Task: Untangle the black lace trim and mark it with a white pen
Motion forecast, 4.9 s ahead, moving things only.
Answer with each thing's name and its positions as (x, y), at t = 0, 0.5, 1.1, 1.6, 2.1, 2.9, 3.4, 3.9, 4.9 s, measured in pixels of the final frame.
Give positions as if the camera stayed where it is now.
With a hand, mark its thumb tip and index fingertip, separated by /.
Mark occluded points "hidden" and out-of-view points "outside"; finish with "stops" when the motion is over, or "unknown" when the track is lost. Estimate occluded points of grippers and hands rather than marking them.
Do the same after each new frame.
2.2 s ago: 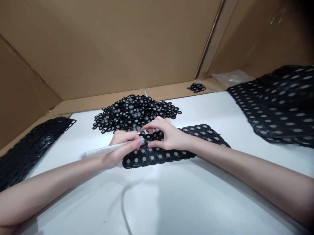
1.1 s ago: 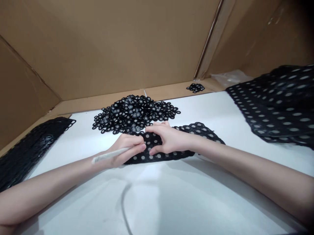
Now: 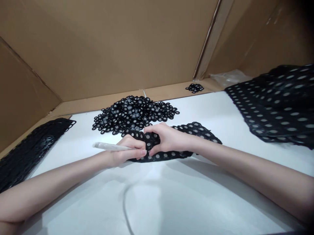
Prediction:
white pen: (119, 148) (114, 164) (116, 156) (120, 150) (123, 152) (122, 136) (123, 135) (117, 142) (115, 149)
left hand: (146, 150)/(135, 160) (142, 154)/(136, 162) (144, 156)/(134, 165) (146, 158)/(133, 165) (147, 169)/(133, 174) (143, 132)/(135, 141) (145, 135)/(135, 143) (140, 138)/(132, 147) (141, 143)/(134, 153)
right hand: (148, 156)/(145, 141) (150, 160)/(140, 134) (151, 162)/(140, 142) (151, 162)/(142, 144) (145, 139)/(145, 131) (149, 134)/(151, 134) (149, 134)/(150, 134) (147, 142)/(148, 135) (145, 151)/(155, 141)

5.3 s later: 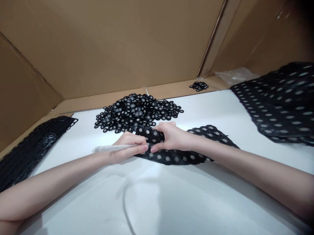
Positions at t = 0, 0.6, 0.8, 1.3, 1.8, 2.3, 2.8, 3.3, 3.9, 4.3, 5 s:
white pen: (122, 148) (122, 138) (123, 140) (122, 146) (119, 145) (119, 145) (121, 146) (119, 153) (121, 152) (123, 150) (115, 138)
left hand: (148, 146)/(138, 155) (147, 145)/(136, 152) (149, 147)/(137, 155) (149, 150)/(138, 159) (147, 147)/(137, 156) (148, 148)/(136, 157) (148, 149)/(135, 155) (149, 155)/(136, 163) (149, 156)/(138, 165) (152, 160)/(136, 167) (143, 141)/(132, 152)
right hand: (150, 151)/(159, 141) (148, 152)/(158, 141) (149, 154)/(159, 141) (149, 161)/(161, 142) (149, 160)/(162, 140) (149, 162)/(162, 142) (149, 159)/(162, 142) (155, 165)/(166, 146) (155, 164)/(166, 147) (154, 165)/(163, 145) (159, 165)/(162, 143)

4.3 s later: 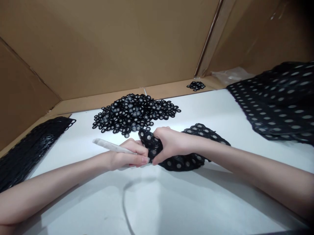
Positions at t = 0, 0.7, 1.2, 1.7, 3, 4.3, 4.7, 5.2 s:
white pen: (121, 150) (113, 139) (117, 141) (118, 146) (122, 151) (119, 155) (120, 152) (122, 166)
left hand: (150, 160)/(134, 167) (140, 142)/(130, 152) (144, 142)/(135, 151) (144, 140)/(135, 149) (147, 145)/(135, 153) (145, 147)/(134, 156) (148, 150)/(135, 158) (145, 152)/(140, 157)
right hand: (152, 165)/(161, 145) (157, 165)/(160, 143) (150, 139)/(152, 138) (150, 140)/(154, 139) (154, 140)/(155, 141) (149, 147)/(158, 142) (150, 148)/(159, 143) (147, 156)/(156, 142)

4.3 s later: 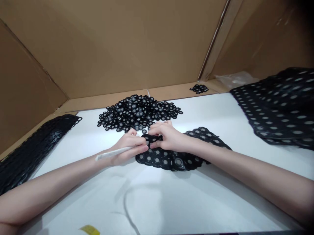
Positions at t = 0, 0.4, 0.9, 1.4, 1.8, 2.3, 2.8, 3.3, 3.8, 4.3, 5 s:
white pen: (122, 150) (123, 148) (124, 161) (118, 157) (117, 153) (119, 152) (113, 149) (117, 149) (118, 147) (118, 146) (118, 148)
left hand: (147, 145)/(136, 152) (149, 147)/(136, 155) (146, 149)/(142, 154) (144, 153)/(137, 159) (145, 151)/(133, 158) (146, 154)/(133, 160) (143, 151)/(134, 160) (143, 151)/(135, 160) (143, 151)/(134, 159) (142, 154)/(133, 161) (143, 156)/(133, 163)
right hand: (150, 146)/(159, 141) (151, 146)/(160, 142) (148, 154)/(158, 141) (148, 154)/(161, 142) (149, 153)/(161, 143) (149, 154)/(160, 145) (147, 156)/(161, 146) (150, 156)/(161, 147) (149, 156)/(159, 148) (150, 157)/(160, 149) (150, 157)/(157, 151)

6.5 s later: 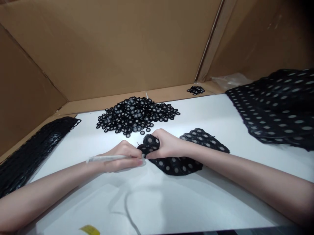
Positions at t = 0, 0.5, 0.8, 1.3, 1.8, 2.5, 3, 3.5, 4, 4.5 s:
white pen: (116, 157) (113, 137) (107, 134) (102, 139) (108, 144) (112, 145) (103, 144) (107, 144) (109, 144) (104, 145)
left hand: (143, 161)/(130, 168) (134, 142)/(125, 150) (135, 137)/(127, 145) (137, 138)/(131, 146) (140, 141)/(132, 149) (142, 144)/(130, 149) (138, 139)/(133, 148) (140, 144)/(130, 150) (140, 144)/(131, 152) (138, 144)/(129, 152)
right hand: (148, 157)/(156, 151) (152, 162)/(158, 147) (143, 150)/(151, 143) (146, 140)/(147, 142) (146, 140)/(149, 142) (147, 141)/(148, 143) (144, 143)/(151, 142) (144, 144)/(156, 142) (143, 151)/(153, 143) (144, 147)/(151, 145)

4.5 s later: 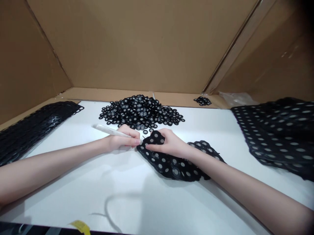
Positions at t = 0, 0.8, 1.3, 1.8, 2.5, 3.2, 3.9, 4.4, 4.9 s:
white pen: (118, 134) (121, 136) (119, 140) (118, 135) (120, 134) (74, 120) (67, 118) stops
short black dotted lace strip: (178, 163) (178, 163) (178, 164) (179, 164) (180, 166) (176, 165) (173, 151) (137, 122) (125, 145)
left hand: (142, 141)/(130, 147) (142, 146)/(130, 150) (144, 141)/(137, 149) (142, 144)/(129, 149) (142, 148)/(130, 152) (79, 118)/(84, 120) (149, 141)/(160, 110) (95, 131)/(100, 129) outside
right hand: (146, 146)/(153, 145) (146, 147)/(155, 146) (143, 145)/(156, 147) (143, 147)/(152, 149) (145, 147)/(157, 147) (139, 146)/(146, 145) (174, 119)/(161, 130) (186, 112)/(153, 120) (144, 100)/(141, 103)

